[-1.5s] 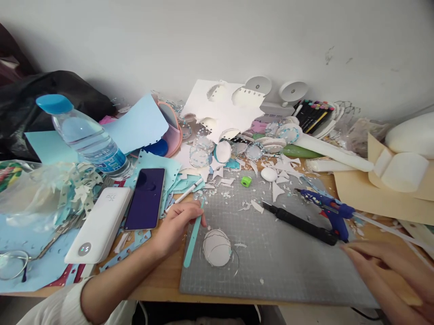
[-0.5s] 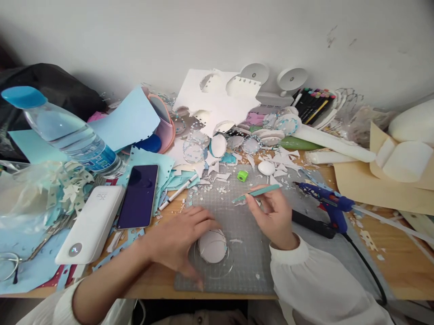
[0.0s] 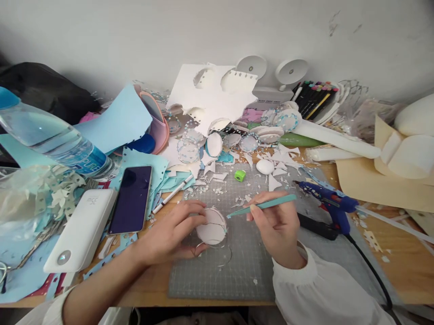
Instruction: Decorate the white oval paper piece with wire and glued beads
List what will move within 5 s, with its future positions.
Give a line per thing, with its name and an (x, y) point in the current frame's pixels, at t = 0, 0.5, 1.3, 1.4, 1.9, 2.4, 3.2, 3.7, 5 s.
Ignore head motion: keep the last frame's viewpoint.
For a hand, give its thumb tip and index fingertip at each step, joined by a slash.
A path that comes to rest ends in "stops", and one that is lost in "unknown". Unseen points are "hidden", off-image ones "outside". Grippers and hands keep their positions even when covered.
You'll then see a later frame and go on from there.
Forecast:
white oval paper piece with wire loops: (212, 227) (213, 231) (213, 233) (213, 234) (212, 234) (211, 237) (212, 244) (210, 248) (211, 244)
teal tweezers: (263, 205) (261, 212) (257, 213) (257, 213) (257, 215) (257, 217) (246, 208) (244, 204) (241, 210)
left hand: (205, 243)/(209, 224) (206, 247)/(211, 227) (206, 251)/(211, 231) (206, 250)/(211, 231) (207, 251)/(211, 231) (208, 258)/(210, 231) (207, 265)/(211, 237) (205, 272)/(210, 237) (210, 269)/(212, 236)
right hand: (253, 205)/(258, 204) (249, 213)/(255, 212) (243, 215)/(246, 216) (243, 216)/(247, 216) (243, 217)/(246, 217) (244, 219)/(251, 216) (240, 207)/(244, 206) (243, 198)/(245, 200) (237, 211)/(239, 208)

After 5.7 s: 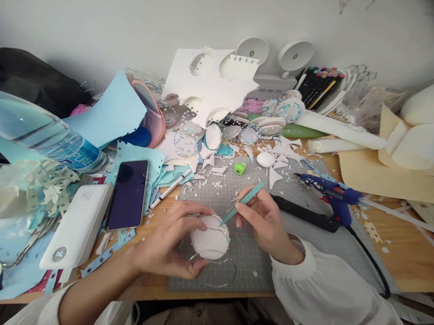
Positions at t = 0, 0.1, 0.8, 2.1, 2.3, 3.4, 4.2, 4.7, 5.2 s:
teal tweezers: (243, 203) (244, 202) (268, 192) (243, 195) (245, 208) (236, 214) (241, 203) (235, 208) (234, 209)
small white bead: hidden hidden hidden (210, 185) (209, 192) (200, 208) (207, 206) (201, 213) (200, 211)
left hand: (209, 258)/(209, 231) (206, 260)/(208, 225) (204, 253)/(202, 217) (202, 283)/(220, 234) (204, 234)/(207, 219) (197, 209)/(200, 213) (195, 210)/(200, 212) (199, 215)/(200, 219) (197, 214)/(199, 220)
right hand: (237, 204)/(240, 201) (239, 205)/(242, 201) (257, 190)/(265, 189) (234, 193)/(237, 199) (236, 208)/(238, 212) (228, 215)/(234, 217) (236, 202)/(247, 205) (228, 208)/(239, 212) (227, 209)/(238, 214)

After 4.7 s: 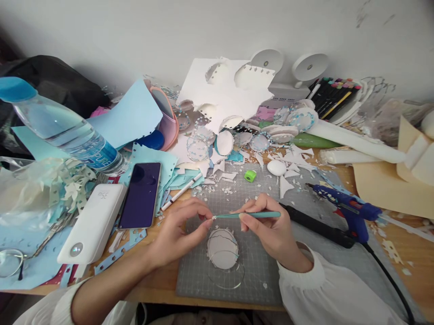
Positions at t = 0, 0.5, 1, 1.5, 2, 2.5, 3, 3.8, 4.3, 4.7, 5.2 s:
teal tweezers: (249, 215) (247, 216) (248, 221) (255, 214) (243, 230) (215, 237) (188, 244) (197, 251) stops
small white bead: (214, 218) (213, 216) (214, 228) (222, 221) (218, 217) (215, 215) (211, 212) (220, 225) stops
left hand: (211, 220)/(213, 223) (209, 218)/(211, 225) (216, 228)/(212, 235) (205, 209)/(200, 223) (207, 214)/(213, 223) (209, 226)/(203, 242) (209, 223)/(194, 241) (214, 235)/(198, 248) (213, 236)/(198, 248) (214, 236)/(199, 249) (216, 238)/(199, 249)
right hand: (241, 215)/(252, 220) (241, 216)/(251, 221) (242, 223)/(254, 225) (251, 215)/(260, 215) (238, 229)/(237, 238) (205, 258)/(208, 266) (228, 214)/(220, 216) (224, 227)/(226, 234) (222, 228)/(224, 230) stops

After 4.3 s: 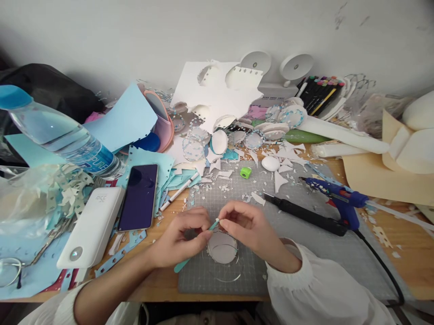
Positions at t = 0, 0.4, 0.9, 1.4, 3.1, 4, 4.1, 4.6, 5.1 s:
teal tweezers: (196, 246) (196, 247) (199, 247) (199, 247) (190, 236) (190, 237) (189, 238) (191, 240) (191, 242)
blue hot glue gun: (340, 195) (340, 195) (340, 195) (340, 195) (337, 195) (269, 185) (261, 192) (258, 198) (258, 200)
small white bead: (218, 219) (218, 220) (220, 221) (220, 221) (206, 204) (208, 203) (208, 204) (210, 207) (211, 208)
left hand: (211, 231)/(197, 244) (212, 231)/(198, 244) (214, 233)/(198, 244) (215, 231)/(199, 245) (204, 214)/(198, 234) (204, 214)/(196, 234) (205, 215)/(197, 235) (206, 217)/(197, 239) (207, 218)/(198, 240)
right hand: (219, 223)/(221, 224) (219, 224)/(221, 225) (219, 224)/(223, 225) (219, 226)/(226, 227) (339, 216)/(350, 214) (257, 197)/(267, 204) (253, 202)/(263, 210) (253, 207)/(262, 220) (254, 209)/(261, 219)

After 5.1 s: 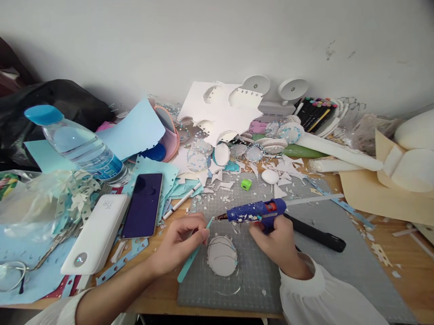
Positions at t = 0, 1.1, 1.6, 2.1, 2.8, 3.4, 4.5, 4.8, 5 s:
teal tweezers: (195, 251) (195, 254) (197, 254) (196, 253) (225, 242) (269, 211) (268, 223) (266, 221) (264, 222)
blue hot glue gun: (258, 212) (350, 206) (353, 217) (349, 216) stops
small white bead: (214, 218) (213, 218) (213, 218) (210, 217) (224, 220) (240, 224) (236, 233) hidden hidden
left hand: (210, 228)/(200, 249) (209, 230)/(204, 251) (210, 231)/(206, 251) (208, 228)/(205, 248) (207, 219)/(206, 236) (223, 268)/(229, 234) (225, 272)/(224, 242) (223, 270)/(224, 243) (223, 267)/(223, 242)
right hand: (255, 220)/(261, 231) (333, 214)/(343, 217) (342, 227)/(345, 227) (333, 266)/(336, 268) (221, 232)/(211, 231) (263, 210)/(266, 212) (261, 225)/(264, 225) (261, 222)/(262, 220) (257, 222)/(259, 221)

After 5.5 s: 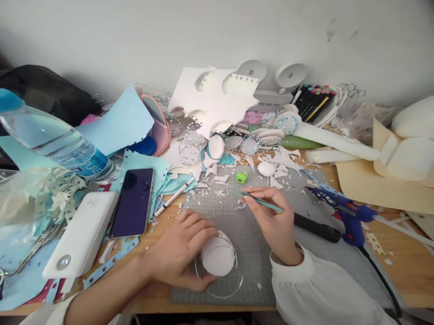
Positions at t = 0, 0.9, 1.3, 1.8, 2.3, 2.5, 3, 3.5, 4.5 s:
white oval paper piece with wire loops: (218, 254) (222, 269) stops
teal tweezers: (263, 202) (235, 193) (213, 205) (229, 205) (239, 222) (241, 224) (231, 245) (236, 245) (234, 233)
left hand: (215, 273)/(224, 238) outside/(229, 246) (211, 291)/(221, 275) (194, 243)/(202, 244) (207, 223)/(208, 226) (208, 224)/(209, 229) (207, 224)/(206, 228) (204, 223)/(207, 229) (206, 223)/(210, 236)
right hand: (248, 198)/(254, 199) (224, 191)/(225, 193) (204, 207)/(206, 209) (220, 205)/(223, 209) (232, 222)/(236, 225) (232, 224)/(235, 225) (227, 244)/(223, 260) (230, 245)/(226, 255) (226, 228)/(222, 238)

